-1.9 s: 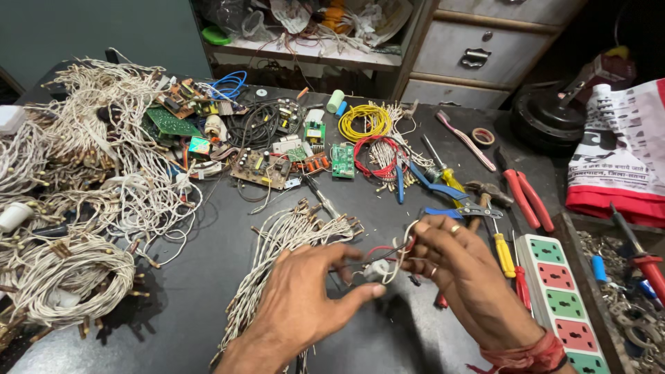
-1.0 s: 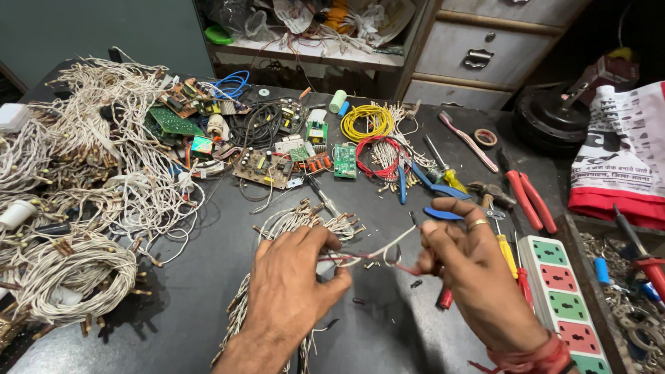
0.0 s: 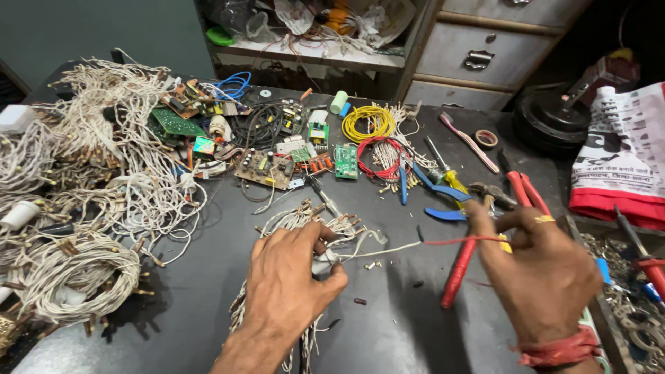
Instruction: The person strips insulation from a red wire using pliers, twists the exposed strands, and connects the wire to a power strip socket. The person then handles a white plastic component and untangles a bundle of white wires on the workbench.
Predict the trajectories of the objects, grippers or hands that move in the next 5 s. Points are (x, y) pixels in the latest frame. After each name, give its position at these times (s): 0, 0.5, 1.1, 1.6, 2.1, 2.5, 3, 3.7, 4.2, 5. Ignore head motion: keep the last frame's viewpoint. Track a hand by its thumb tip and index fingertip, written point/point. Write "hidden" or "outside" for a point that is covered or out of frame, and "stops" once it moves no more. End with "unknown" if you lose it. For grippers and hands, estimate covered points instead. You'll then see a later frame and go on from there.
small white plastic socket with red and black wires: (364, 252) (399, 271) (390, 295) (405, 287) (400, 286) (403, 279) (395, 287) (371, 291) (392, 312) (378, 287)
left hand: (337, 270)/(329, 236) (378, 323)/(380, 287) (414, 358)/(412, 341) (383, 264)/(384, 254) (381, 276)/(383, 268) (383, 280)/(382, 265) (381, 281)/(382, 266) (353, 265)/(350, 269) (385, 301)/(375, 304) (378, 288)/(377, 291)
right hand: (472, 210)/(504, 225) (463, 229)/(487, 231) (372, 284)/(385, 287) (402, 299)/(394, 296) (398, 274)/(387, 247) (417, 252)/(414, 247) (396, 270)/(393, 266) (384, 280)/(388, 265) (380, 269)/(394, 265) (512, 197)/(528, 185)

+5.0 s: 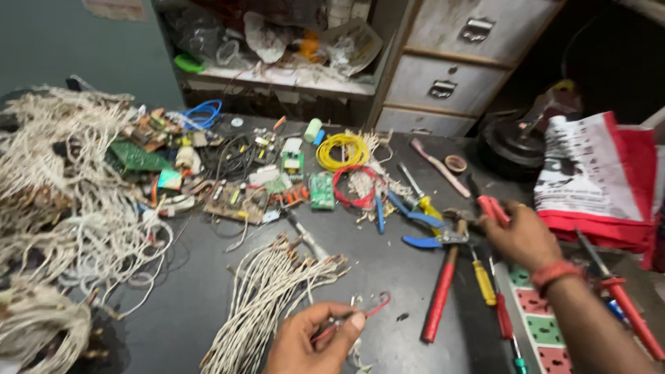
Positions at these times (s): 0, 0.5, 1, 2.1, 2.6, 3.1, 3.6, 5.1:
small white plastic socket with red and black wires: (359, 320) (353, 333) (352, 329) (348, 329) (348, 369) (344, 363) (350, 340) (339, 323)
red-handled pliers: (488, 207) (490, 205) (519, 220) (398, 295) (406, 290) (418, 285) (422, 287) (420, 313)
left hand: (359, 322)/(358, 324) (356, 319)/(357, 318) (356, 309)/(359, 308) (341, 282)/(353, 278) (367, 326)/(364, 349) (365, 308)/(372, 337) (363, 305)/(371, 313) (328, 265)/(332, 275)
right hand: (483, 219)/(496, 206) (478, 212)/(503, 225) (496, 213)/(498, 226) (382, 300)/(372, 296) (381, 300)/(374, 288) (390, 297)/(393, 276) (392, 289)/(390, 286) (426, 308)/(383, 303)

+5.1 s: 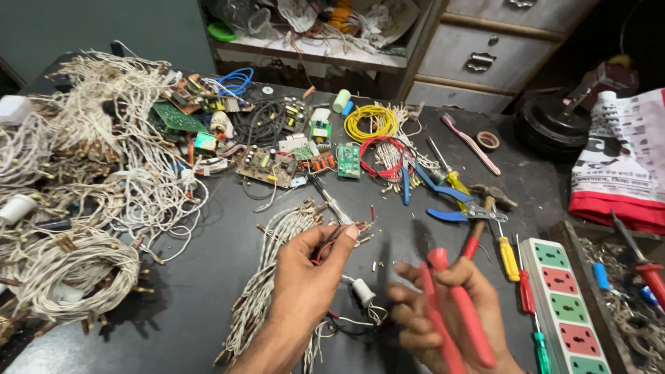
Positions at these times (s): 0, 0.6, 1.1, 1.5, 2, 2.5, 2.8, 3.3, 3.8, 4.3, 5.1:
small white plastic socket with red and black wires: (359, 286) (361, 292) (357, 289) (359, 291) (361, 292) (361, 294) (360, 293) (364, 308) (372, 305) (357, 294) (361, 304)
red-handled pliers: (442, 276) (398, 289) (415, 276) (400, 287) (398, 287) (395, 288) (419, 277) (429, 255) (444, 247) (408, 281) (402, 288)
left hand: (352, 231)/(355, 242) (346, 224)/(348, 232) (341, 218)/(341, 221) (349, 226)/(347, 238) (363, 238)/(357, 243) (363, 240)/(355, 255) (360, 239)/(353, 247) (379, 274)/(372, 271) (390, 267)/(382, 266) (354, 240)/(351, 244) (367, 254)/(363, 260)
right hand: (447, 278)/(403, 271) (385, 293)/(383, 299) (405, 270)/(404, 289) (388, 288)/(393, 302) (386, 288)/(389, 301) (386, 290)/(400, 276) (403, 257)/(399, 291) (388, 274)/(414, 250) (405, 260)/(421, 242) (394, 278)/(400, 284) (390, 293)/(398, 301)

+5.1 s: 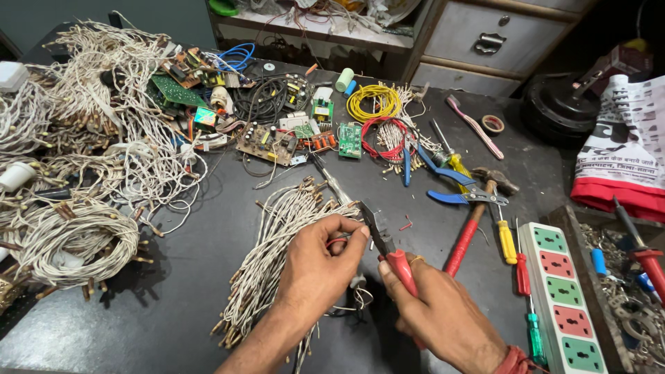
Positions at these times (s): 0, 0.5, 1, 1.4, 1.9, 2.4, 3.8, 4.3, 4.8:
small white plastic socket with red and black wires: (357, 283) (358, 275) (360, 280) (359, 279) (364, 284) (365, 283) (360, 272) (354, 268) (355, 268)
red-handled pliers: (398, 266) (451, 230) (537, 166) (524, 178) stops
blue-handled wire stripper: (468, 192) (468, 192) (468, 192) (468, 192) (468, 192) (467, 193) (407, 240) (385, 244) (404, 274)
left hand: (365, 234)/(361, 239) (361, 230)/(358, 237) (369, 242)/(369, 248) (369, 240)/(379, 235) (377, 242)/(380, 242) (375, 239)/(375, 242) (363, 224)/(362, 225) (357, 216)/(357, 219) (360, 217)/(359, 221)
right hand: (386, 273)/(395, 281) (439, 217)/(433, 248) (521, 177)/(540, 183) (484, 181)/(477, 186) (399, 238)/(394, 241) (472, 208)/(486, 190) (395, 251)/(425, 234) (386, 247)/(378, 243) (408, 268)/(398, 273)

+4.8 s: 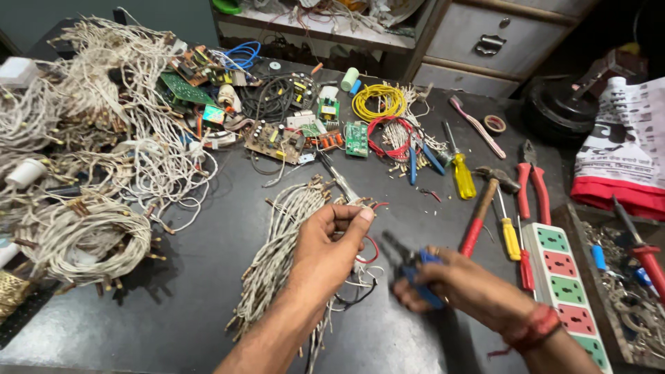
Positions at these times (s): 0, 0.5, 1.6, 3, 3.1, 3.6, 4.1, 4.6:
small white plastic socket with red and black wires: (363, 265) (369, 267) (365, 272) (358, 269) (358, 270) (363, 278) stops
blue-handled wire stripper: (414, 270) (422, 257) (417, 233) (389, 252) (389, 252) (390, 255) (431, 225) (419, 234)
left hand: (368, 215)/(366, 219) (372, 225)/(374, 224) (376, 236)/(376, 224) (365, 225)/(373, 236) stops
right hand: (415, 265)/(404, 269) (407, 263)/(407, 263) (398, 230)/(391, 226) (383, 257)/(391, 244) (381, 258)/(391, 245) (377, 251)/(391, 251) (421, 224)/(413, 229) (393, 238)/(383, 224)

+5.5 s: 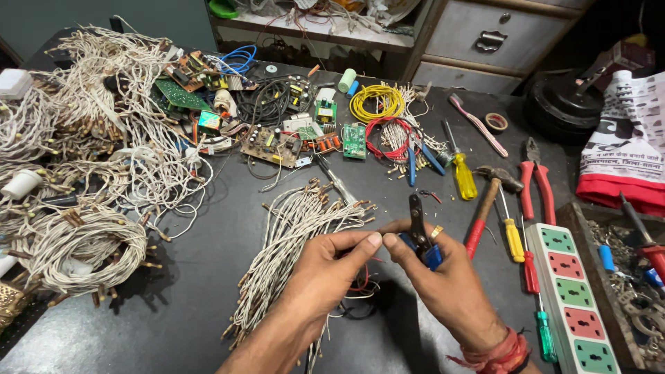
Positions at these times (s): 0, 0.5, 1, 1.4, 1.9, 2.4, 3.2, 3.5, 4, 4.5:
blue-handled wire stripper: (422, 237) (407, 248) (394, 254) (393, 258) (403, 253) (484, 219) (437, 190) stops
left hand: (378, 240)/(385, 238) (370, 231)/(374, 234) (367, 232)/(373, 233) (368, 232)/(372, 236) (376, 230)/(380, 233) (386, 248)/(390, 256) (363, 233)/(373, 235) (370, 234)/(376, 234) stops
right hand: (389, 241)/(386, 237) (401, 257)/(404, 223) (395, 274)/(394, 225) (394, 275)/(400, 250) (404, 268)/(401, 254) (489, 217)/(481, 210) (385, 259)/(381, 240) (397, 246)/(396, 230) (398, 243)/(398, 234) (407, 236)/(390, 234)

